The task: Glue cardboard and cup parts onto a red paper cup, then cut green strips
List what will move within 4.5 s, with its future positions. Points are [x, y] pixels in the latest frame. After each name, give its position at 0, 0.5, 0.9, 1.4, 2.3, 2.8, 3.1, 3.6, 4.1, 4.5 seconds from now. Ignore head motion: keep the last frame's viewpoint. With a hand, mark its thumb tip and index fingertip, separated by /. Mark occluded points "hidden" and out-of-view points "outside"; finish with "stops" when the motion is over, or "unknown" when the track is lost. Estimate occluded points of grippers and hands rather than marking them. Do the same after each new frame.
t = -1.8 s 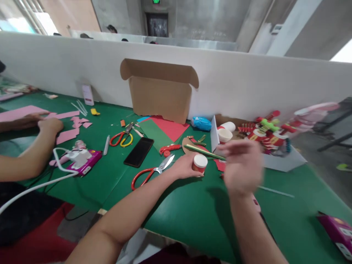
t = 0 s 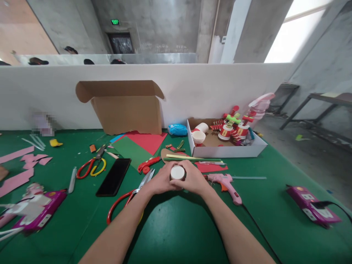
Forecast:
red and white paper cup: [177, 175] [178, 175] [178, 177] [185, 165] [183, 163] stops
left hand: [179, 188]/[181, 165] [182, 189]/[180, 160] [182, 191]/[179, 159] [178, 175]/[177, 155] [179, 172]/[177, 160] [179, 170]/[177, 158] [176, 164]/[175, 164] [175, 164]/[173, 166] stops
right hand: [173, 181]/[174, 167] [173, 180]/[173, 168] [173, 181]/[173, 169] [191, 155]/[190, 156] [182, 164]/[186, 154] [179, 167]/[181, 155] [179, 167]/[185, 154] stops

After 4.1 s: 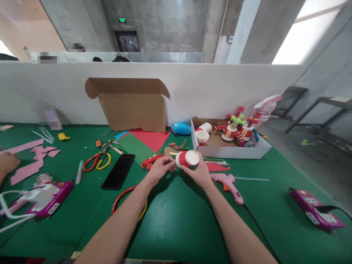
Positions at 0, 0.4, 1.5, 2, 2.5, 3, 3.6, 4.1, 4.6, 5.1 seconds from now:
red and white paper cup: [188, 160] [188, 160] [189, 158] [191, 157] [189, 158] [177, 155] [174, 159] stops
left hand: [179, 163]/[175, 165] [178, 163]/[175, 165] [177, 163]/[174, 164] [173, 157]/[173, 164] [180, 166]/[178, 153] [182, 166]/[178, 149] [180, 170]/[178, 152] [170, 154]/[170, 149] [171, 154]/[172, 151] [170, 153]/[171, 153]
right hand: [181, 165]/[188, 151] [182, 165]/[189, 150] [183, 163]/[191, 152] [185, 161]/[191, 149] [183, 162]/[188, 153] [189, 157]/[186, 153] [186, 160]/[176, 156] [180, 166]/[185, 148] [177, 169]/[182, 153] [175, 171]/[181, 151]

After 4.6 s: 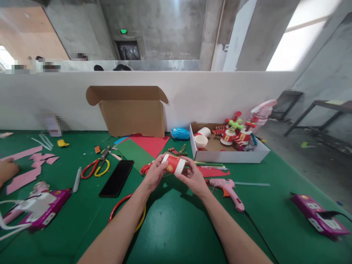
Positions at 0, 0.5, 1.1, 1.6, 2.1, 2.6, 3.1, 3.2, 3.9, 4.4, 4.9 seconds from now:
red and white paper cup: [174, 164] [173, 164] [172, 165] [173, 166] [171, 166] [179, 171] [181, 170] [179, 168] [180, 170] [178, 170] [177, 167]
left hand: [169, 160]/[170, 157] [169, 159]/[169, 159] [171, 161]/[170, 155] [173, 162]/[171, 157] [170, 159]/[169, 161] [167, 166]/[175, 154] [179, 177]/[178, 155] [178, 175]/[176, 154] [177, 175]/[176, 155] [176, 174]/[175, 153] [176, 169]/[174, 153]
right hand: [176, 175]/[180, 158] [174, 177]/[179, 156] [177, 173]/[180, 157] [177, 173]/[180, 162] [178, 171]/[180, 156] [190, 158]/[179, 161] [191, 157]/[180, 162] [191, 157]/[183, 161] [191, 160]/[187, 158] [188, 163]/[183, 160] [187, 162]/[187, 152]

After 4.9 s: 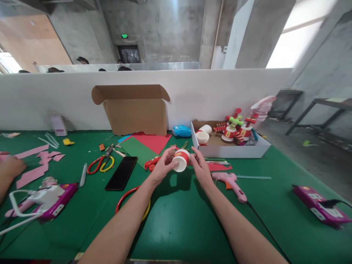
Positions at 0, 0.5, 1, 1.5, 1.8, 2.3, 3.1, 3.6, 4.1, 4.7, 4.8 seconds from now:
left hand: [179, 161]/[177, 147] [179, 161]/[176, 146] [178, 158]/[176, 146] [177, 154]/[182, 154] [170, 148]/[179, 154] [171, 148]/[181, 155] [179, 158]/[175, 152] [178, 156]/[175, 153] stops
right hand: [190, 155]/[190, 146] [178, 167]/[187, 145] [180, 165]/[187, 146] [191, 153]/[182, 153] [176, 176]/[179, 154] [176, 171]/[178, 160] [184, 157]/[177, 161] [178, 164]/[176, 163] [178, 164]/[176, 162] [187, 154]/[176, 162] [188, 153]/[176, 163]

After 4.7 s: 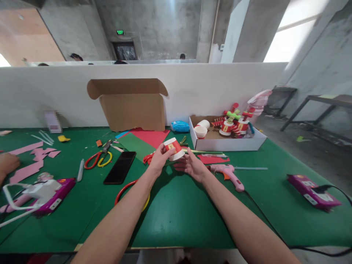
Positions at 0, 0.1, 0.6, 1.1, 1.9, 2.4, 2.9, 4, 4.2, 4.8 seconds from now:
red and white paper cup: [174, 150] [173, 149] [180, 154] [179, 149] [174, 151] stops
left hand: [176, 147]/[173, 145] [176, 148]/[172, 144] [182, 159]/[179, 145] [180, 153]/[177, 143] [171, 145]/[171, 142] [166, 141]/[171, 142] [170, 147]/[168, 141] [170, 147]/[170, 140] [173, 146]/[171, 142] [173, 146]/[171, 141]
right hand: [186, 147]/[175, 155] [187, 146]/[175, 156] [190, 146]/[179, 151] [189, 145]/[179, 151] [177, 160]/[179, 148] [174, 162]/[179, 150] [181, 148]/[174, 155] [182, 150]/[176, 152] [178, 155]/[180, 148] [176, 159]/[180, 146]

